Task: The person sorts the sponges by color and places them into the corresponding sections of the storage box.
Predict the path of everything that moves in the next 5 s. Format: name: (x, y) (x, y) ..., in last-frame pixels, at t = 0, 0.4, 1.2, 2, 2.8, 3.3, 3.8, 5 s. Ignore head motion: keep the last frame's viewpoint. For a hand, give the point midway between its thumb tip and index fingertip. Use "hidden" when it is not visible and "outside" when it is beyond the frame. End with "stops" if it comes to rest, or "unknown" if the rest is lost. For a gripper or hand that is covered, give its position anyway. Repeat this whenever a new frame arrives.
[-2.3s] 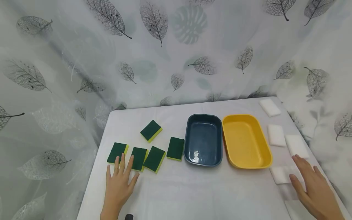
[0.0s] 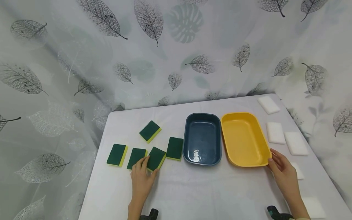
green and yellow sponge: (156, 159) (155, 158) (165, 154) (197, 149) (233, 148) (246, 148) (245, 152) (244, 152)
left hand: (155, 163) (153, 163) (162, 159) (193, 151) (229, 149) (242, 151) (243, 157) (243, 156)

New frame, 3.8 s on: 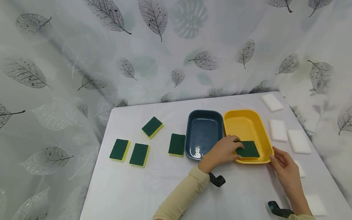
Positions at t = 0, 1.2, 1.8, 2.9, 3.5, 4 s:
left hand: (245, 154) (245, 153) (218, 142) (186, 147) stops

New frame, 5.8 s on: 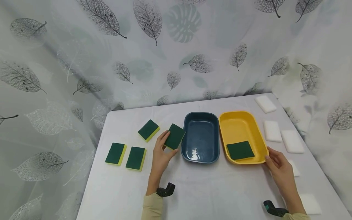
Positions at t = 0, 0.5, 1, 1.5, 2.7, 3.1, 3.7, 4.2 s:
green and yellow sponge: (174, 137) (189, 135) (208, 131) (219, 130) (237, 127) (237, 132) (238, 135) (238, 136)
left hand: (176, 140) (188, 137) (206, 134) (217, 132) (236, 130) (236, 135) (237, 139) (237, 140)

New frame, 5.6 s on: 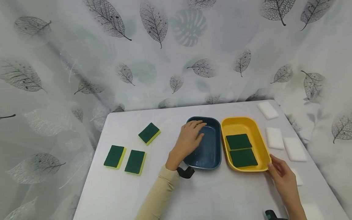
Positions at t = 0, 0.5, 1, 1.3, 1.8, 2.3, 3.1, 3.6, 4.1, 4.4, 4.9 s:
green and yellow sponge: (149, 134) (149, 134) (149, 134) (149, 134) (152, 130) (154, 131) (160, 130) (166, 129) (171, 126) (178, 125) (189, 123)
left hand: (207, 129) (170, 126) (157, 128) (156, 128) (154, 130) (155, 130) (163, 130) (168, 129) (174, 126) (181, 124) (193, 123)

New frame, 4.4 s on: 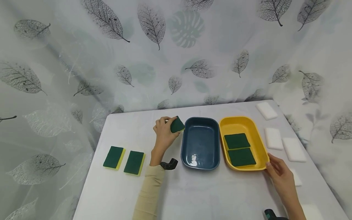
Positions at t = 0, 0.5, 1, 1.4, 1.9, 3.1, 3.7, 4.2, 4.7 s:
green and yellow sponge: (176, 125) (187, 124) (199, 124) (210, 123) (226, 123) (238, 126) stops
left hand: (180, 124) (191, 123) (203, 124) (214, 125) (229, 125) (241, 127) (240, 128) (241, 131) (241, 132)

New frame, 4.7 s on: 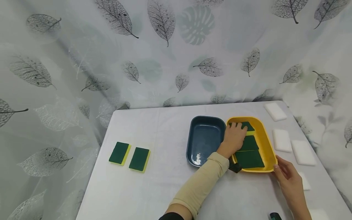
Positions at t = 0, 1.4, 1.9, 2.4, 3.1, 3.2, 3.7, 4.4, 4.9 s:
green and yellow sponge: (140, 159) (140, 159) (140, 159) (140, 159) (140, 159) (140, 159) (141, 157) (153, 150) (175, 144)
left hand: (248, 133) (213, 135) (181, 139) (155, 148) (142, 157) (142, 157) (143, 156) (152, 151) (175, 145)

